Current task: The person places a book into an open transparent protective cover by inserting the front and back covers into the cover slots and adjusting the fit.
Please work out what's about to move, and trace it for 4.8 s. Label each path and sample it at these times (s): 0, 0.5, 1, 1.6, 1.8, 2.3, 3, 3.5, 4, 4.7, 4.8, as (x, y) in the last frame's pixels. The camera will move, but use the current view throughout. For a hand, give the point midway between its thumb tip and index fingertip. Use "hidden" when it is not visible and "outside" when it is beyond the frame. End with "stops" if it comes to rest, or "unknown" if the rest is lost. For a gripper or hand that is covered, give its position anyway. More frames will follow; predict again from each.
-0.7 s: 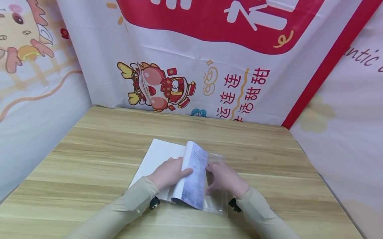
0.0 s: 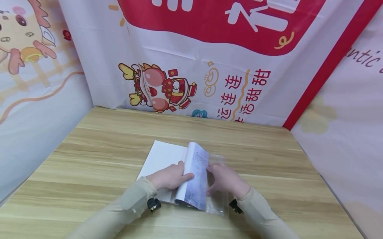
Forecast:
left hand: (186, 172) (186, 166) (188, 168) (187, 165) (188, 164) (189, 168) (189, 170) (189, 173) (189, 171) stops

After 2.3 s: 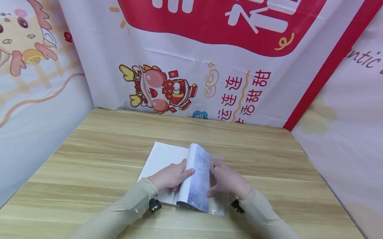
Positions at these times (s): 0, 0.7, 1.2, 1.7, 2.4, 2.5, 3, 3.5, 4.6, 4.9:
right hand: (206, 185) (206, 185) (205, 184) (209, 181) (209, 180) (209, 180) (210, 178) (209, 181) (211, 180) (212, 181)

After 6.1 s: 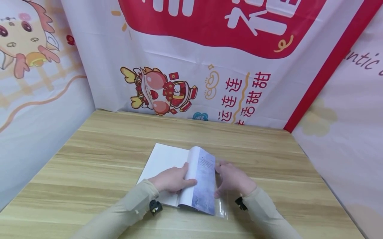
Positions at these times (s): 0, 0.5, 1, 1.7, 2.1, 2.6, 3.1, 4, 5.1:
right hand: (211, 182) (213, 181) (214, 179) (213, 178) (212, 179) (212, 179) (213, 178) (214, 179) (216, 175)

